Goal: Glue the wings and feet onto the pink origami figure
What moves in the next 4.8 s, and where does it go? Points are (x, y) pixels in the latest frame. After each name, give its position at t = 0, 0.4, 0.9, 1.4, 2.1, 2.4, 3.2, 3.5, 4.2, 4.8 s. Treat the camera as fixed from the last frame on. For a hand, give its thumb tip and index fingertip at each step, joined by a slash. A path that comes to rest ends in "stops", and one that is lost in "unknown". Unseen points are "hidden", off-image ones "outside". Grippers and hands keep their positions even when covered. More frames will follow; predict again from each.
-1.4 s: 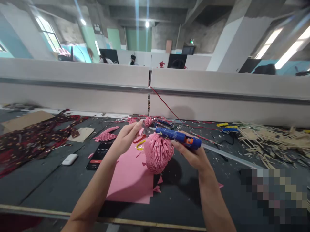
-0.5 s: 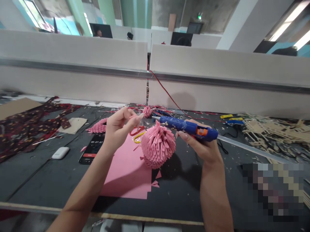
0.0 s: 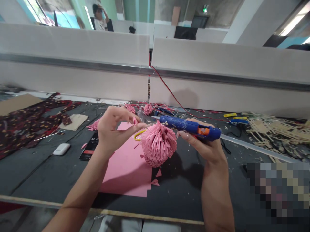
blue hot glue gun: (191, 126) (203, 124) (185, 127) (207, 125) (197, 125) (189, 127) (184, 131) (183, 129) (175, 131) (184, 139)
small folded pink paper triangle: (135, 121) (136, 123) (139, 115) (146, 118) (148, 122) (146, 121) (144, 114) (144, 115) (132, 121) hidden
left hand: (145, 126)/(129, 125) (141, 114)/(139, 116) (138, 109)/(139, 113) (145, 114)/(147, 114) (150, 116)/(149, 117) (146, 110)/(146, 117) (140, 102)/(148, 114) (141, 102)/(149, 111) (131, 114)/(131, 126) (206, 224)/(214, 221)
right hand: (178, 134)/(182, 134) (190, 128)/(186, 130) (172, 134)/(175, 135) (197, 132)/(192, 132) (186, 132)/(186, 132) (177, 134)/(179, 135) (169, 136)/(177, 137) (168, 137)/(178, 137) (164, 141)/(168, 136) (184, 150)/(184, 142)

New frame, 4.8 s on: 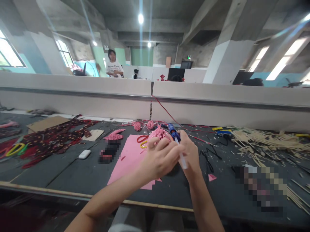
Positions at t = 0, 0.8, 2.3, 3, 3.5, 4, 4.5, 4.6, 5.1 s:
blue hot glue gun: (174, 133) hidden (183, 151) (160, 153) (163, 153) stops
small folded pink paper triangle: hidden hidden (154, 131) (145, 136) (147, 137) stops
left hand: (178, 150)/(182, 152) (170, 160)/(180, 163) (153, 129)/(153, 129) (144, 130)/(144, 132) (146, 133)/(145, 133) (147, 132)/(147, 132) (147, 133)/(147, 135) stops

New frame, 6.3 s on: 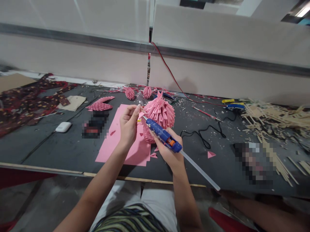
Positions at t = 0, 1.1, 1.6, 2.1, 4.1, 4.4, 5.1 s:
blue hot glue gun: (163, 135) (165, 134) (166, 133) (178, 138) (175, 152) (178, 147) (183, 140)
small folded pink paper triangle: (141, 115) (143, 115) (143, 115) (137, 110) (136, 127) (134, 132) (155, 94)
left hand: (139, 107)/(140, 109) (142, 109)/(140, 107) (143, 110)/(140, 109) (137, 104)/(131, 105) (138, 127)/(122, 120) (136, 132)/(119, 124) (155, 95)/(150, 94)
right hand: (151, 134)/(163, 142) (153, 134)/(162, 140) (155, 132)/(165, 141) (163, 137)/(166, 140) (155, 160)/(163, 153) unknown

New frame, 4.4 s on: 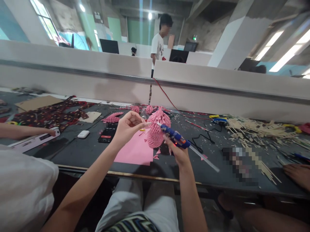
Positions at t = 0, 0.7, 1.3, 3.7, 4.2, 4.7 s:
small folded pink paper triangle: (148, 124) (157, 107) (160, 108) stops
left hand: (149, 124)/(139, 121) (157, 108)/(154, 107) (160, 108)/(159, 108) (161, 111)/(157, 107) stops

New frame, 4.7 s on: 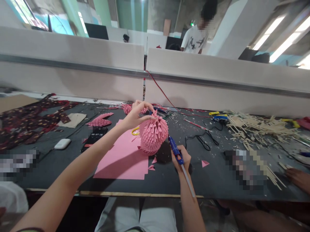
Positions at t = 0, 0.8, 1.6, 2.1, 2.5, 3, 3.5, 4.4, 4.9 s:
blue hot glue gun: (176, 151) (191, 142) (193, 143) (199, 142) (198, 143) (197, 143) (195, 142) (178, 139) (177, 141)
small folded pink paper triangle: (152, 168) (152, 168) (152, 168) (152, 164) (151, 162) (149, 165) (150, 162) (141, 150) (140, 135)
left hand: (154, 116)/(151, 112) (156, 119)/(153, 111) (142, 115)/(143, 112) (155, 166)/(155, 157) (153, 165)/(155, 162) (150, 164)/(151, 165) (150, 163)/(152, 162) (140, 156)/(142, 148) (140, 137)/(134, 129)
right hand: (176, 148)/(183, 152) (183, 139)/(181, 144) (185, 140)/(183, 145) (195, 140)/(192, 146) (193, 141)/(191, 145) (192, 140)/(190, 145) (188, 138)/(186, 146) (166, 136)/(163, 142) (173, 139)/(170, 138)

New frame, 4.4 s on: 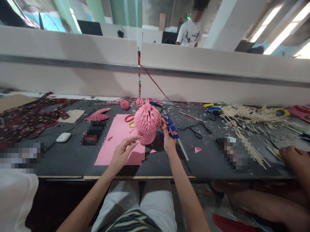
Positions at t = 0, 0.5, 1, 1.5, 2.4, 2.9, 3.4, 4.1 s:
blue hot glue gun: (171, 127) (170, 130) (162, 139) (155, 141) (153, 143) (151, 144) (156, 145) (164, 149)
small folded pink paper triangle: (138, 139) (135, 123) (137, 117) (134, 121) (132, 121) (132, 122) (129, 123) (131, 133)
left hand: (136, 144)/(138, 137) (135, 124)/(130, 119) (135, 116)/(130, 116) (133, 119)/(126, 119) (130, 119)/(123, 121) (130, 120)/(123, 121) (128, 121)/(120, 122) (131, 132)/(125, 134)
right hand: (160, 125)/(157, 131) (166, 128)/(164, 127) (154, 138)/(156, 140) (144, 141)/(151, 145) (141, 143)/(149, 148) (140, 143)/(146, 151) (145, 143)/(147, 143) (152, 146)/(151, 147)

